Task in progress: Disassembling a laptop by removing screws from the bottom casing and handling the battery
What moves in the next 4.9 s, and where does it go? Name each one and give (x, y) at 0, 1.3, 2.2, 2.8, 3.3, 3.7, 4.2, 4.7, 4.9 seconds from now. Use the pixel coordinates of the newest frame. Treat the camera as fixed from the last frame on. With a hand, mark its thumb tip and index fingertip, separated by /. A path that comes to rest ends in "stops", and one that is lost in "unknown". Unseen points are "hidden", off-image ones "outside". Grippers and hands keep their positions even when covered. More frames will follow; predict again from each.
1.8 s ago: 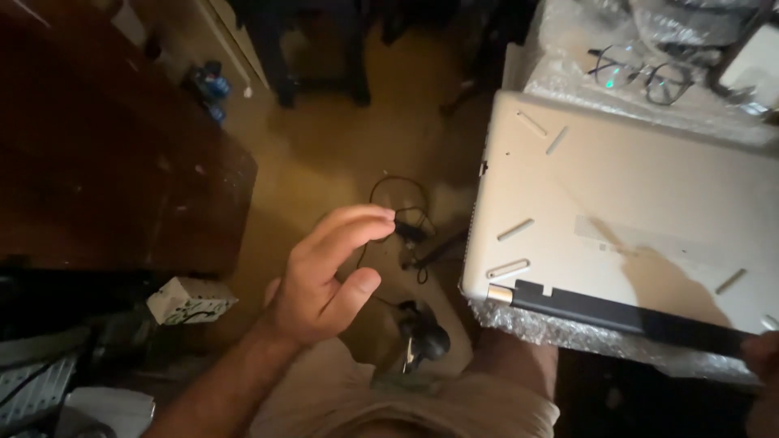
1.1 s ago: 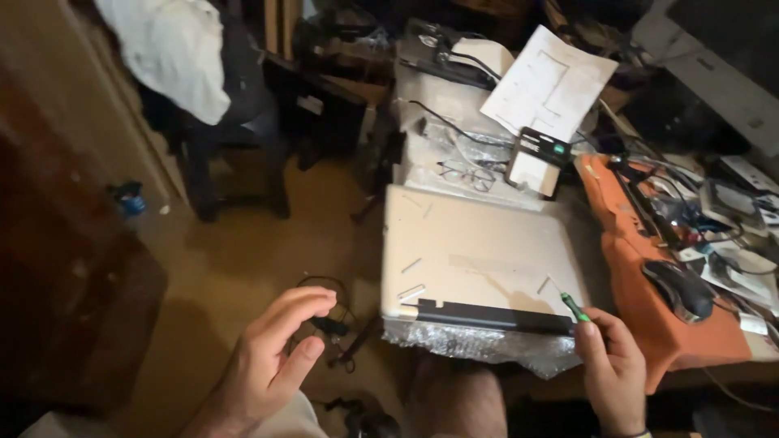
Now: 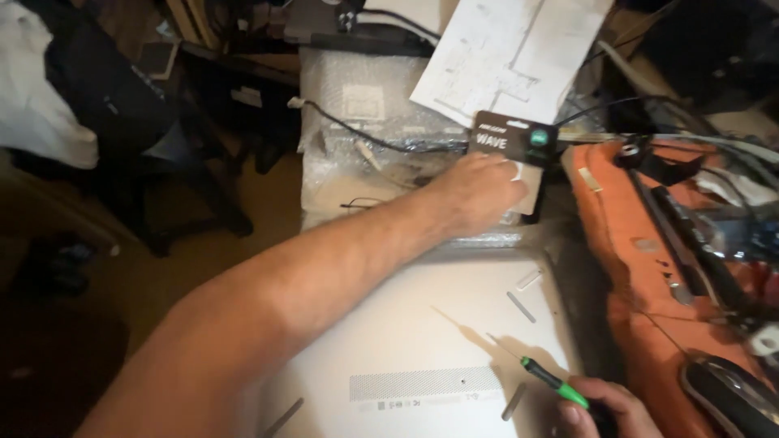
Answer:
green and black screwdriver: (554, 382) outside outside outside outside outside outside outside outside
small clear plastic screw case: hidden (398, 324) (336, 383) stops
left hand: (500, 196)/(505, 200) (406, 315)/(421, 283) outside outside outside outside outside outside outside
right hand: (564, 403)/(572, 383) outside/(653, 417) outside/(445, 435) outside outside outside outside outside outside

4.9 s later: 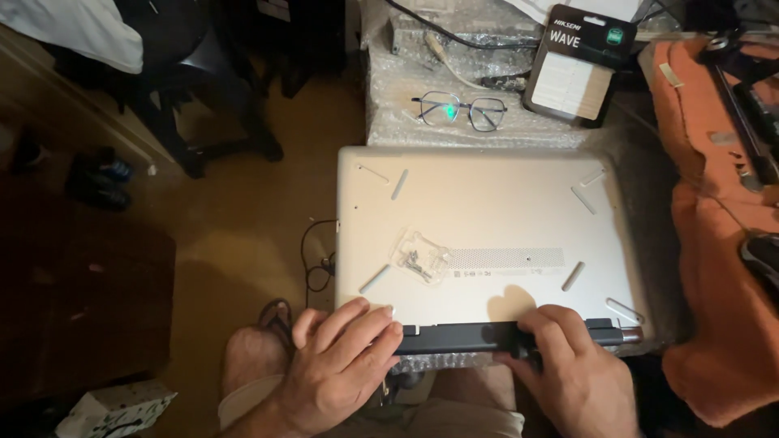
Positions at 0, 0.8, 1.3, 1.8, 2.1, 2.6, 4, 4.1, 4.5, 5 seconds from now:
green and black screwdriver: (521, 350) hidden hidden hidden (475, 278) (471, 318) (507, 346) (508, 344) (513, 317) (494, 276)
long black laptop battery: (502, 337) (517, 245) (485, 188) (496, 200) (495, 275) stops
small clear plastic screw case: (420, 257) (420, 257) (424, 261) (428, 262) (433, 264) (438, 268) (442, 289) (445, 288) (447, 272) (442, 238)
left hand: (395, 343)/(398, 331) (359, 362)/(349, 299) (403, 278)/(415, 244) (407, 281)/(423, 252) (415, 280)/(426, 256) (436, 311)/(427, 234) (419, 308)/(439, 237) (424, 304)/(443, 235) (427, 284)/(440, 221) (426, 239)/(438, 193)
right hand: (503, 347)/(529, 316) (550, 273)/(566, 231) (516, 205)/(525, 161) (513, 213)/(517, 167) (456, 301)/(454, 245) (462, 294)/(461, 270) (465, 358)/(459, 312) (468, 358)/(459, 313) (461, 339)/(454, 293) (447, 300)/(444, 258)

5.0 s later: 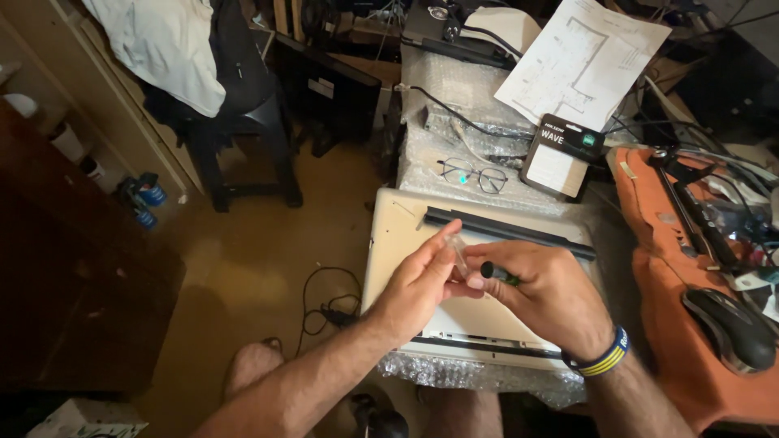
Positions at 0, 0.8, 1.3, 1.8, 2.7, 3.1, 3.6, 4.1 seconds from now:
green and black screwdriver: (500, 274) (512, 257) (507, 251) (509, 250) (481, 261) (532, 263) (536, 262) (552, 256)
small clear plastic screw case: (459, 257) (461, 240) (457, 237) (457, 239) (460, 250) (499, 262) (508, 256) (517, 250)
left hand: (449, 252)/(457, 225) (462, 253)/(456, 205) (459, 253)/(454, 201) (459, 256)/(453, 201) (449, 221)/(464, 215) (508, 253)/(491, 257) (540, 254)/(498, 245) (532, 291)/(507, 239)
right hand: (465, 287)/(464, 262) (469, 274)/(471, 258) (465, 267)/(463, 255) (465, 266)/(464, 256) (455, 268)/(460, 236) (504, 262)/(503, 258) (505, 262)/(515, 233) (522, 249)/(522, 229)

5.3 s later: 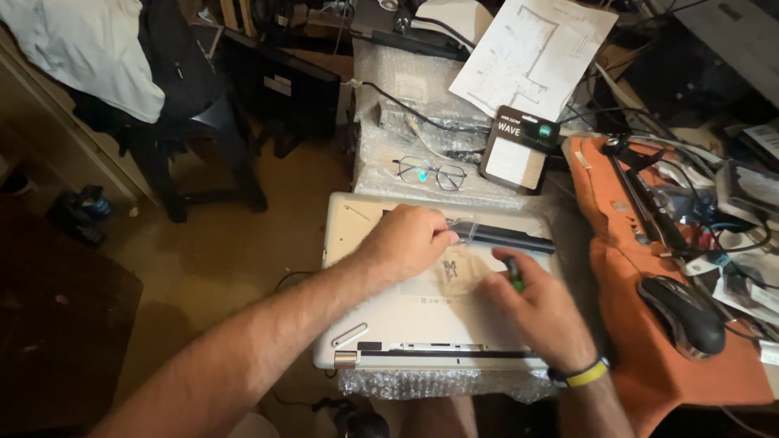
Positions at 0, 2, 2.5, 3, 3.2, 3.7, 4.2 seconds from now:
green and black screwdriver: (516, 276) (508, 290) (517, 289) (516, 288) (522, 287) (533, 283) (534, 286)
small clear plastic screw case: (458, 259) (448, 240) stops
right hand: (485, 282)/(489, 255) (517, 296)/(516, 287) (528, 298)/(529, 287) (530, 297)/(528, 287) (536, 295)/(535, 285) (550, 289)/(545, 283) (553, 292)/(549, 283)

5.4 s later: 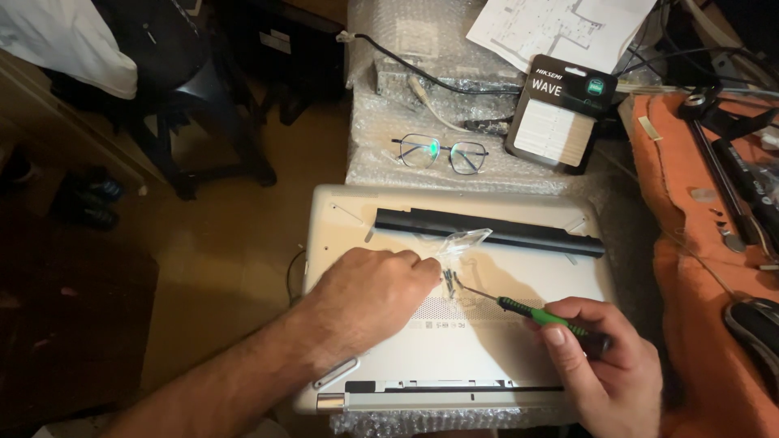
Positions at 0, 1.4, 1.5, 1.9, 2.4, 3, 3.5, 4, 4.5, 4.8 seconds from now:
green and black screwdriver: (536, 315) (572, 319) (583, 322) (542, 406) (551, 434) (630, 435) (594, 416) (623, 411) (592, 394) (584, 411)
tiny dark screw: (456, 279) (475, 278) hidden hidden hidden hidden hidden hidden (479, 374) (482, 385)
left hand: (407, 286)/(416, 282) (469, 280)/(465, 285) (462, 280)/(459, 290) (443, 385)/(421, 382) (439, 392)/(413, 397) (469, 430)/(472, 375) outside/(394, 387) (452, 414)/(449, 372) (486, 389)/(472, 387) (481, 388)/(461, 387)
right hand: (549, 329)/(550, 315) (592, 332)/(590, 316) (605, 340)/(604, 326) (568, 423)/(565, 404) outside/(581, 427) outside (606, 437)/(651, 414) (642, 431)/(675, 423) (630, 415)/(666, 407) (614, 435)/(653, 424)

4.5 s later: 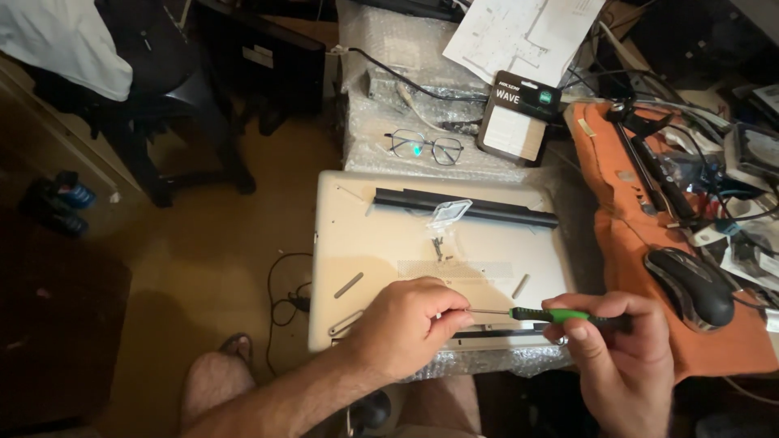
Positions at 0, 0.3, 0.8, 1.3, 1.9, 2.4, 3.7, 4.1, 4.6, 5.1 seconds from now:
green and black screwdriver: (553, 315) (547, 325) (565, 332) (557, 332) (543, 329) (548, 315) hidden (525, 312) (525, 311) hidden
left hand: (473, 320)/(462, 320) (467, 325)/(451, 326) (471, 367)/(465, 293) (457, 368)/(445, 309) (459, 353)/(450, 303) (512, 325)/(517, 312) (528, 346)/(518, 313) (524, 340)/(514, 315) (531, 335)/(516, 316) (526, 333)/(516, 319)
right hand: (580, 324)/(604, 316) (569, 338)/(595, 326) (575, 346)/(591, 324) (561, 347)/(583, 324) (549, 344)/(568, 315) (521, 323)/(562, 308) (520, 318)/(541, 306) (517, 320)/(533, 301) (510, 327)/(534, 300) (513, 325)/(538, 301)

